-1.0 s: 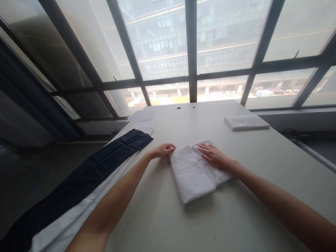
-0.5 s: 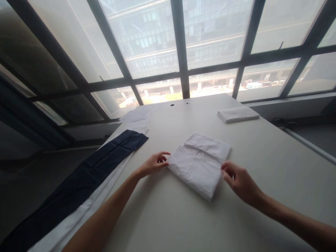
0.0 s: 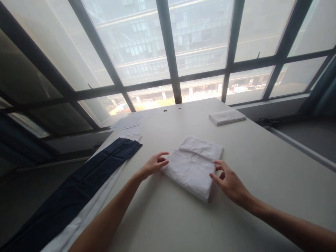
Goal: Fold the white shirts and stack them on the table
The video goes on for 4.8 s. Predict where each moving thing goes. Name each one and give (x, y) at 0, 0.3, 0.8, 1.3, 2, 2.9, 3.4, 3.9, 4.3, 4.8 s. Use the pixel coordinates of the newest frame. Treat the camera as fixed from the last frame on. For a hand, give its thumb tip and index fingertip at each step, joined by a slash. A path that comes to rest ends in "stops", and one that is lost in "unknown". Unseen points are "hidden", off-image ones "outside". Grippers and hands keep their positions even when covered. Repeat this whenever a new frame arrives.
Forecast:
left hand: (170, 162)/(170, 154) (172, 156)/(172, 148) (169, 155)/(169, 150) (165, 166)/(166, 160) (183, 167)/(187, 159) (184, 166)/(185, 156) (190, 172)/(190, 160) (191, 159)/(192, 159) (192, 158)/(192, 158) (193, 159)/(195, 159)
right hand: (211, 174)/(212, 164) (210, 170)/(207, 160) (213, 171)/(211, 165) (208, 199)/(207, 194) (187, 182)/(183, 175) (192, 183)/(189, 168) (200, 175)/(195, 167) (199, 169)/(197, 166) (199, 169)/(195, 164) (193, 182)/(190, 166)

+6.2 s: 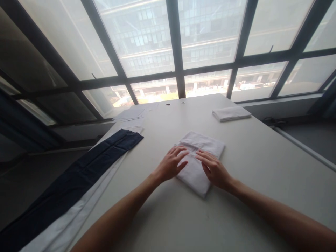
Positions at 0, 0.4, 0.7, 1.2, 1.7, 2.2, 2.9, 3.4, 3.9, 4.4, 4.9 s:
folded white shirt: (193, 160) (194, 158) (193, 158) (195, 159) (194, 163) (194, 165) (184, 169) (178, 170) (175, 172) (175, 172) (174, 169)
left hand: (188, 164)/(191, 155) (206, 195)/(214, 182) (206, 196)/(212, 177) (200, 197)/(207, 191) (197, 173)/(193, 158) (193, 169)/(190, 154) (179, 149)/(181, 145) (172, 146)/(174, 147) (169, 147)/(173, 147) (173, 168)/(178, 158) (175, 200)/(181, 177)
right hand: (204, 162)/(193, 157) (212, 153)/(204, 151) (224, 139)/(222, 137) (219, 143)/(222, 149) (214, 147)/(215, 151) (211, 153)/(205, 146) (186, 149)/(188, 138) (181, 149)/(177, 145) (177, 172)/(172, 159) (182, 170)/(176, 161) (195, 192)/(179, 172)

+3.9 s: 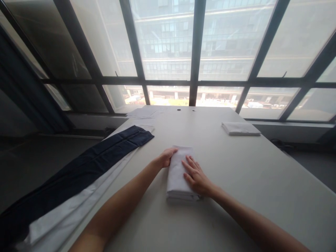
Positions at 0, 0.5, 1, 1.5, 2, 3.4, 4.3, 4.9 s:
folded white shirt: (182, 174) (183, 175) (184, 171) (183, 169) (182, 169) (181, 174) (195, 174) (195, 175)
left hand: (179, 150)/(182, 150) (182, 170)/(188, 162) (181, 201)/(190, 180) (183, 198)/(189, 181) (179, 194)/(189, 181) (189, 161)/(196, 156) (190, 162)/(193, 152) (174, 155)/(174, 150)
right hand: (185, 175)/(182, 161) (190, 174)/(185, 164) (201, 198)/(189, 175) (201, 190)/(195, 184) (199, 187)/(199, 189) (189, 169)/(186, 157) (208, 166)/(200, 165) (222, 176)/(220, 167)

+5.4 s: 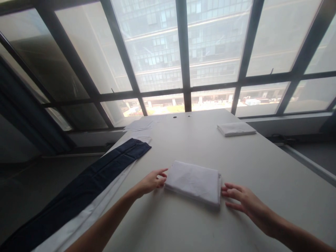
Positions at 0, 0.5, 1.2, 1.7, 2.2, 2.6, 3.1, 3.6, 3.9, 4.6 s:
folded white shirt: (193, 183) (192, 185) (223, 154) (238, 123) (237, 122) (237, 123) (234, 125) stops
left hand: (167, 179)/(168, 170) (175, 179)/(172, 183) (208, 159)/(204, 151) (227, 121)/(220, 119) (229, 121)/(219, 117) (228, 120)/(226, 115) (225, 123)/(221, 120) (197, 130)/(195, 127) (187, 142)/(185, 138) (194, 161)/(192, 153)
right hand: (226, 191)/(222, 187) (215, 195)/(211, 191) (246, 155)/(243, 148) (255, 120)/(255, 118) (249, 120)/(250, 119) (245, 118)/(244, 117) (242, 121)/(243, 120) (245, 118)/(244, 117) (222, 134)/(221, 131) (200, 158)/(201, 150)

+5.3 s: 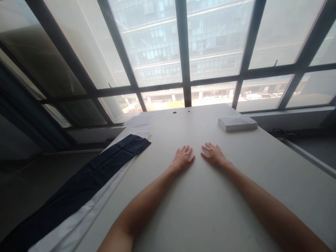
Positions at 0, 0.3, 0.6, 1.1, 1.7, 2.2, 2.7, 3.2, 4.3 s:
navy button-up shirt: (88, 182) (88, 182) (88, 182) (88, 182) (87, 183) (86, 184) (87, 188) (118, 182) (133, 176)
left hand: (195, 156)/(192, 149) (195, 157)/(192, 149) (194, 157)/(192, 149) (190, 154)/(189, 148) (146, 147)/(144, 144) (142, 144)/(144, 145) (158, 139)/(161, 138) (195, 160)/(195, 159) (154, 176)/(161, 166)

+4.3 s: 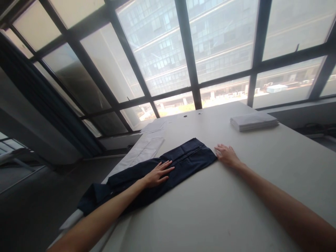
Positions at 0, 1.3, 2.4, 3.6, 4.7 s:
navy button-up shirt: (150, 176) (190, 167) (197, 174) (200, 172) (201, 175)
left hand: (168, 177)/(175, 168) (189, 150)/(191, 144) (197, 159)/(194, 152) (197, 160)/(195, 153) (172, 156)/(170, 147)
right hand: (217, 152)/(215, 147) (219, 147)/(216, 144) (201, 161)/(200, 156) (228, 147)/(227, 144) (221, 155)/(222, 148)

